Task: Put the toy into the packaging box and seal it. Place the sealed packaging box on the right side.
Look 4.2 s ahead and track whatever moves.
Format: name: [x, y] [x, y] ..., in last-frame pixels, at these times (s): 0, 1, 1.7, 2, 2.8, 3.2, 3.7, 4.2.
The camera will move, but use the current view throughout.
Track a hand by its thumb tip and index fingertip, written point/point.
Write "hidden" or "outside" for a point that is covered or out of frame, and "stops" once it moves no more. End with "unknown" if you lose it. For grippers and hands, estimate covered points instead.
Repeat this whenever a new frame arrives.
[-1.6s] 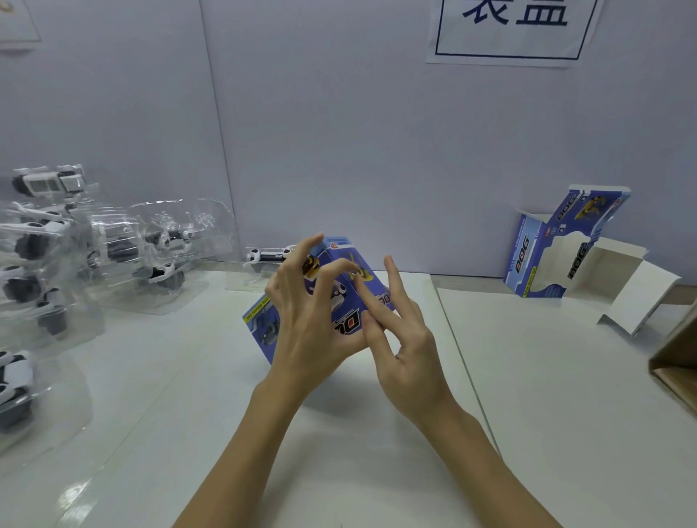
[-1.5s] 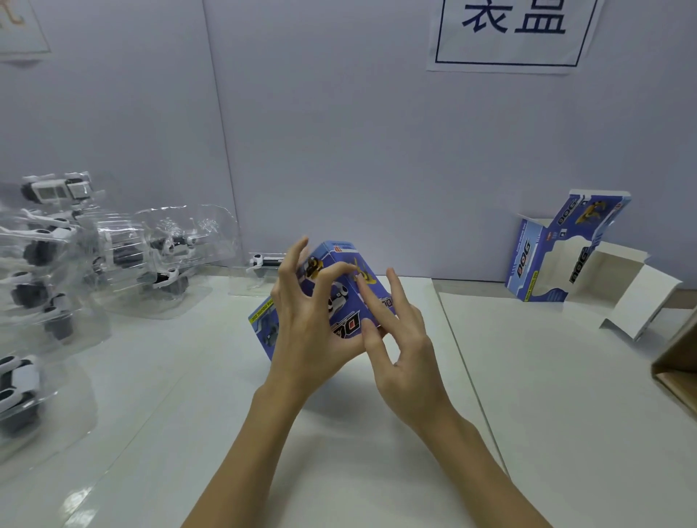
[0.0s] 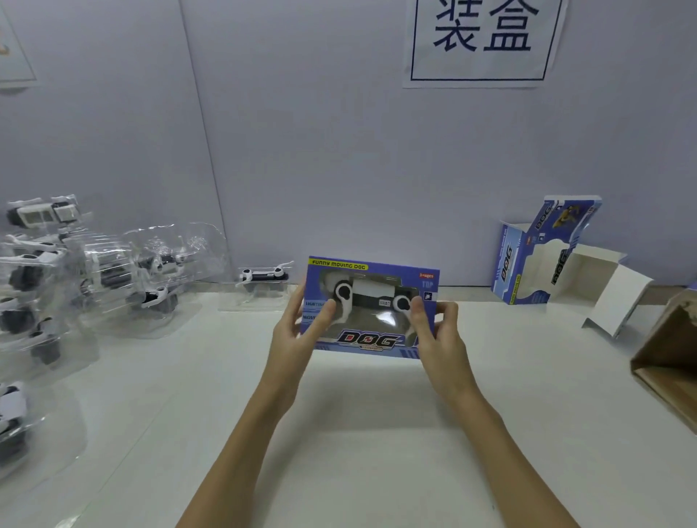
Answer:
blue DOG toy box with robot dog inside: [370, 308] [352, 312] outside hidden hidden hidden hidden hidden
blue DOG packaging box: [536, 259] [536, 259] [536, 259] [535, 247] [440, 271] [373, 365] [370, 366] [375, 378]
left hand: [330, 302]/[322, 283] [345, 322]/[325, 292] [324, 316]/[357, 339] [346, 333]/[368, 347] [349, 331]/[356, 329] [341, 326]/[348, 323] [351, 327]/[346, 292] [351, 315]/[357, 309]
right hand: [415, 303]/[420, 313] [393, 313]/[403, 327] [575, 263]/[595, 281] [512, 275]/[520, 263] [455, 252]/[466, 252] [437, 301]/[430, 320] [393, 317]/[403, 285] [393, 311]/[394, 323]

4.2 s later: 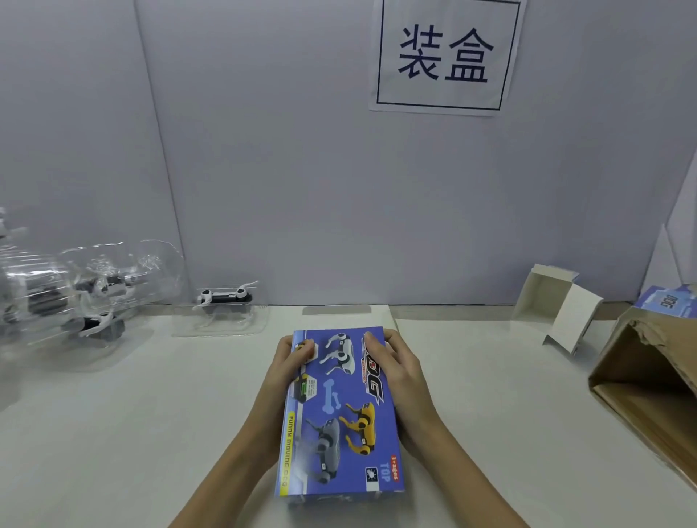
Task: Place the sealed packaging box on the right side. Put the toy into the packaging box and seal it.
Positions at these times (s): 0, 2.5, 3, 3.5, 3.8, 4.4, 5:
blue DOG packaging box: [341, 412] hidden [283, 347] [250, 337] [247, 339] [219, 343] [235, 340]
robot dog toy in clear plastic tray: hidden outside [250, 247] [342, 342] [349, 350] [341, 383] [333, 405]
right hand: [360, 337]/[362, 349] outside [283, 272]/[290, 259] [359, 374]/[355, 354] [344, 354]/[364, 360] [370, 359]/[359, 352] [356, 362]/[345, 359]

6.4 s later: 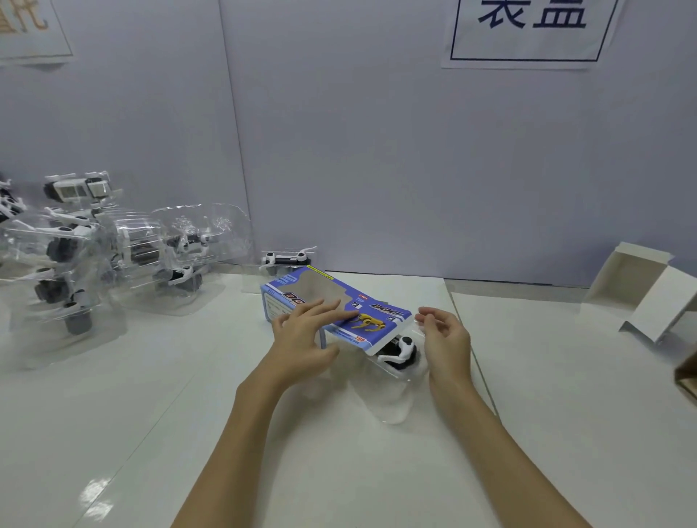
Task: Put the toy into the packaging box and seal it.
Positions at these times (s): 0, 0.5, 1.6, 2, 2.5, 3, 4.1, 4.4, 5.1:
blue DOG packaging box: [321, 305] [322, 302] [344, 307] [346, 307] [355, 284] [378, 312] [376, 333] stops
robot dog toy in clear plastic tray: [394, 357] [388, 357] [388, 361] [386, 361] [359, 286] [379, 253] [375, 263] [378, 280] [361, 334]
left hand: [336, 346]/[357, 309] [379, 387]/[368, 314] [393, 372]/[385, 316] [396, 365]/[389, 316] [310, 255]/[316, 260] [374, 296]/[323, 231] [364, 288]/[328, 236] [368, 291]/[349, 253] [372, 292]/[337, 253]
right hand: [432, 321]/[422, 312] [416, 321]/[402, 331] [432, 299]/[407, 308] [424, 302]/[397, 315] [414, 282]/[397, 257] [446, 268]/[414, 243] [417, 268]/[415, 243] [398, 285]/[400, 256] [415, 283]/[422, 253]

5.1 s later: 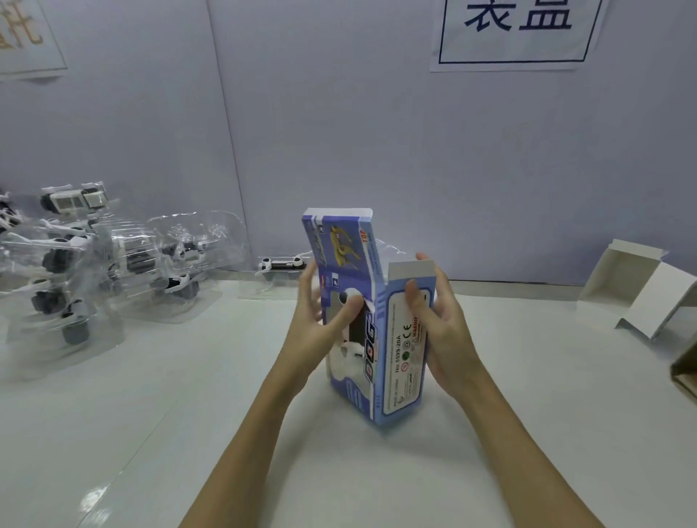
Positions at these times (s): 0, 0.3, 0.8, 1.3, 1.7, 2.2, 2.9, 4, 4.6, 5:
blue DOG packaging box: [374, 337] [372, 330] [377, 342] [377, 343] [377, 346] [379, 332] [375, 345] [385, 354] [396, 300] [354, 311]
robot dog toy in clear plastic tray: [354, 337] [367, 334] [371, 356] [374, 360] [374, 359] [376, 350] [379, 277] hidden hidden hidden
left hand: [363, 295]/[329, 258] [360, 290]/[333, 251] [348, 281]/[349, 269] [347, 284]/[356, 267] [349, 285]/[358, 277] [373, 295]/[321, 254] [370, 297]/[343, 255] [364, 293]/[357, 280] [414, 336]/[353, 262] [376, 353]/[351, 263]
right hand: [406, 285]/[413, 255] [417, 280]/[417, 250] [402, 281]/[404, 268] [407, 286]/[419, 255] [407, 287]/[397, 276] [417, 278]/[434, 253] [407, 296]/[426, 255] [437, 287]/[418, 274] [437, 282]/[442, 266] [392, 299]/[405, 286]

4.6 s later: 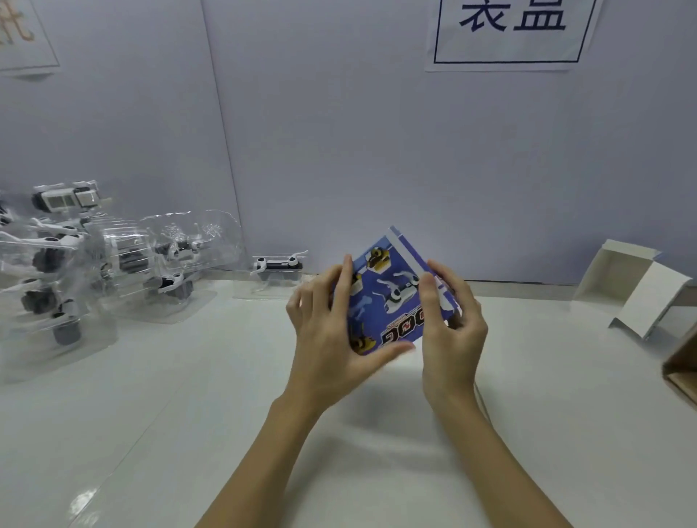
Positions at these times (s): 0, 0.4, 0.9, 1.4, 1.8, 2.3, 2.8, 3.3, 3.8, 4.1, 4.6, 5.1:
blue DOG packaging box: [390, 299] [348, 311] [355, 319] [356, 320] [356, 321] [357, 323] [353, 307] [355, 309] [354, 308] [344, 313] [332, 318] [333, 313]
left hand: [408, 335]/[347, 261] [370, 352]/[345, 262] [381, 360]/[366, 271] [383, 361]/[368, 272] [384, 360]/[368, 272] [384, 361]/[372, 273] [395, 341]/[344, 260] [399, 340]/[347, 264] [403, 338]/[381, 268] [405, 327]/[374, 281] [393, 320]/[366, 285] [395, 321]/[334, 251]
right hand: [431, 282]/[436, 266] [386, 299]/[399, 286] [402, 294]/[409, 257] [403, 297]/[409, 261] [404, 297]/[408, 262] [408, 293]/[409, 260] [405, 292]/[405, 267] [415, 290]/[404, 262] [410, 293]/[401, 262] [399, 301]/[380, 265] [387, 300]/[371, 262] [380, 301]/[377, 259]

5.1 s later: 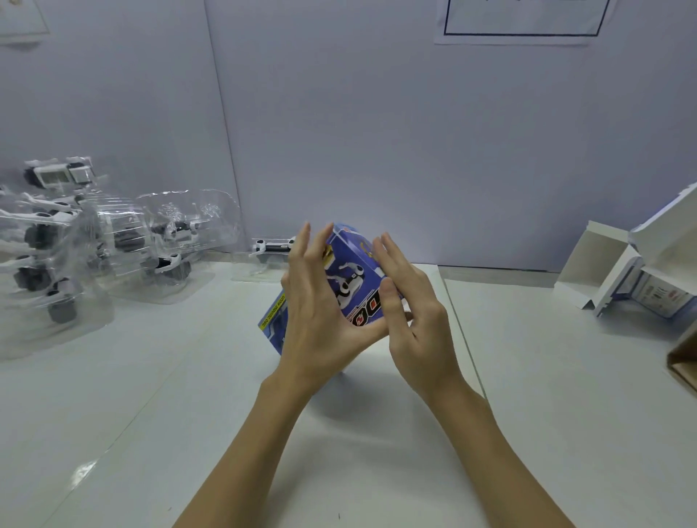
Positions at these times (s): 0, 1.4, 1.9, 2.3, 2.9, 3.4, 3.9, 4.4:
blue DOG packaging box: [332, 294] [382, 305] [382, 293] [368, 292] [362, 297] [346, 306] outside hidden
robot dog toy in clear plastic tray: hidden hidden [384, 288] [371, 290] [365, 294] [348, 299] outside hidden
left hand: [396, 304]/[334, 230] [364, 304]/[336, 273] [340, 263]/[344, 264] [343, 282]/[334, 265] [330, 285]/[331, 274] [309, 273]/[304, 276] [299, 276]/[325, 295] [310, 283]/[336, 306]
right hand: [381, 282]/[379, 239] [469, 271]/[435, 274] [422, 279]/[420, 279] [426, 280]/[405, 297] [423, 275]/[437, 261] [392, 312]/[398, 302] [660, 216]/[657, 234] [591, 257]/[610, 239]

